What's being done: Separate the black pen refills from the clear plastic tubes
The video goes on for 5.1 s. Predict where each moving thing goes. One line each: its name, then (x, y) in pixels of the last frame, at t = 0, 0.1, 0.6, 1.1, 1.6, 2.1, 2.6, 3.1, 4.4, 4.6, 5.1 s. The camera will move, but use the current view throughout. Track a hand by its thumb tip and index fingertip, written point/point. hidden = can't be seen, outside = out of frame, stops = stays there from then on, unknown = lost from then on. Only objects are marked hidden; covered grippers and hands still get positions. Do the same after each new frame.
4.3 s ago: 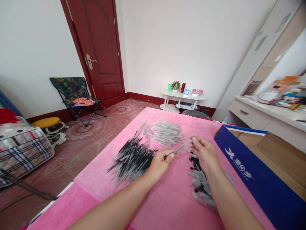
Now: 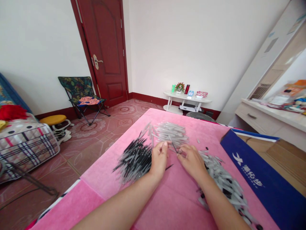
clear plastic pen tube: (162, 148) (161, 149) (168, 148) (176, 147) (187, 151) (187, 151) (180, 144) (172, 144) (183, 156) (184, 155) (186, 158)
black pen refill: (174, 146) (173, 148) (186, 139) (213, 128) (209, 129) (202, 131) hidden hidden hidden hidden hidden
right hand: (181, 155)/(179, 155) (180, 156)/(179, 158) (187, 147)/(189, 150) (205, 137)/(205, 135) (202, 137)/(201, 137) (196, 140)/(196, 141) (194, 140)/(190, 144) (174, 174)/(164, 171) (196, 148)/(198, 149) (198, 148)/(196, 149) (194, 152)/(194, 151)

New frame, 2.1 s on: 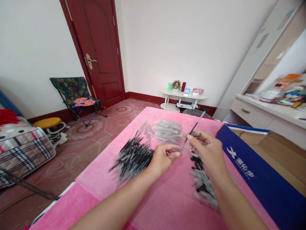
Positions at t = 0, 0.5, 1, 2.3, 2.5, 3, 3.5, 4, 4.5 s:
clear plastic pen tube: (182, 147) (175, 141) (166, 141) (178, 152) (179, 152) (181, 154) stops
left hand: (180, 154)/(182, 151) (176, 148)/(177, 144) (171, 141)/(172, 137) (178, 157)/(179, 153) (178, 158)/(179, 154) (179, 159)/(182, 156) stops
right hand: (189, 136)/(190, 137) (187, 136)/(184, 141) (170, 171)/(160, 168) (190, 144)/(192, 145) (192, 144)/(190, 145) (188, 148)/(188, 147) (188, 149)/(188, 149) (188, 145)/(190, 153) (187, 146)/(189, 153)

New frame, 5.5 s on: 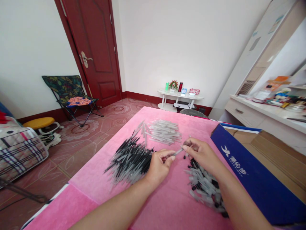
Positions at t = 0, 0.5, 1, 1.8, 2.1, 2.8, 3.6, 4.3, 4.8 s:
clear plastic pen tube: (176, 153) (177, 154) (176, 153) (165, 147) (164, 143) (164, 144) (164, 146) (164, 147) (209, 122)
left hand: (175, 157)/(178, 154) (176, 158)/(180, 155) (175, 158)/(178, 155) (161, 143)/(161, 142) (158, 142)/(158, 140) (159, 143)/(158, 142) (161, 145)/(157, 145) (162, 146)/(159, 145) (177, 160)/(177, 158)
right hand: (184, 146)/(185, 151) (185, 145)/(188, 154) (188, 143)/(188, 153) (196, 151)/(191, 149) (188, 146)/(183, 142) (179, 147)/(177, 145) (177, 150)/(177, 149) (176, 153)/(177, 154) (220, 136)/(219, 137)

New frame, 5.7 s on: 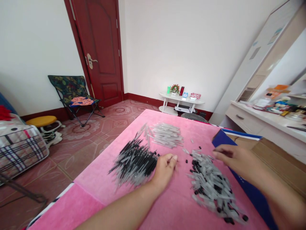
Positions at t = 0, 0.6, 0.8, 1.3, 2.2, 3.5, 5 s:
clear plastic pen tube: hidden hidden hidden (150, 132) (146, 130) (164, 146) (165, 146)
black pen refill: hidden hidden hidden (170, 153) (173, 151) (183, 140) hidden
left hand: (176, 157)/(179, 166) (171, 152)/(174, 162) (172, 153)/(177, 161) (156, 135)/(158, 135) (150, 133)/(150, 134) (163, 144)/(163, 143) (166, 145)/(164, 148)
right hand: (216, 154)/(216, 157) (177, 149)/(177, 147) (183, 152)/(180, 150) (169, 158)/(168, 159) (176, 150)/(174, 142) (192, 140)/(192, 133) (181, 149)/(179, 147)

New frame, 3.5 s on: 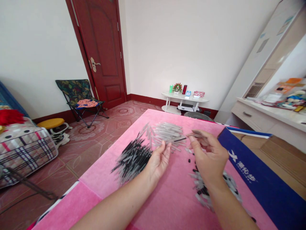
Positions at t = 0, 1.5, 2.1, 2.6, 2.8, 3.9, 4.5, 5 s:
right hand: (192, 139)/(193, 132) (182, 148)/(180, 146) (180, 148)/(179, 146) (180, 147)/(179, 151) (181, 145)/(180, 144) (179, 146)/(179, 145) (181, 143)/(182, 153) (179, 146)/(180, 151)

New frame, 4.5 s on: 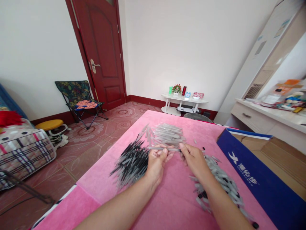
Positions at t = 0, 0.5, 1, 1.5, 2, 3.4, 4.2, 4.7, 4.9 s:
clear plastic pen tube: (165, 149) (165, 149) (166, 149) (165, 149) (169, 155) (181, 156) (173, 149) stops
small clear pen cap: hidden hidden hidden hidden hidden (190, 149) (182, 157) (183, 162) (183, 163)
left hand: (167, 149)/(166, 148) (167, 149)/(166, 148) (168, 150)/(166, 148) (168, 150)/(166, 149) (167, 149)/(171, 147) (179, 160)/(184, 161) (172, 154)/(177, 154) stops
right hand: (181, 146)/(182, 155) (179, 149)/(181, 154) (180, 147)/(182, 158) (179, 150)/(182, 159) (188, 149)/(190, 156) (192, 144)/(192, 143) (185, 152)/(184, 152) (186, 162)/(181, 162) (185, 163)/(182, 162)

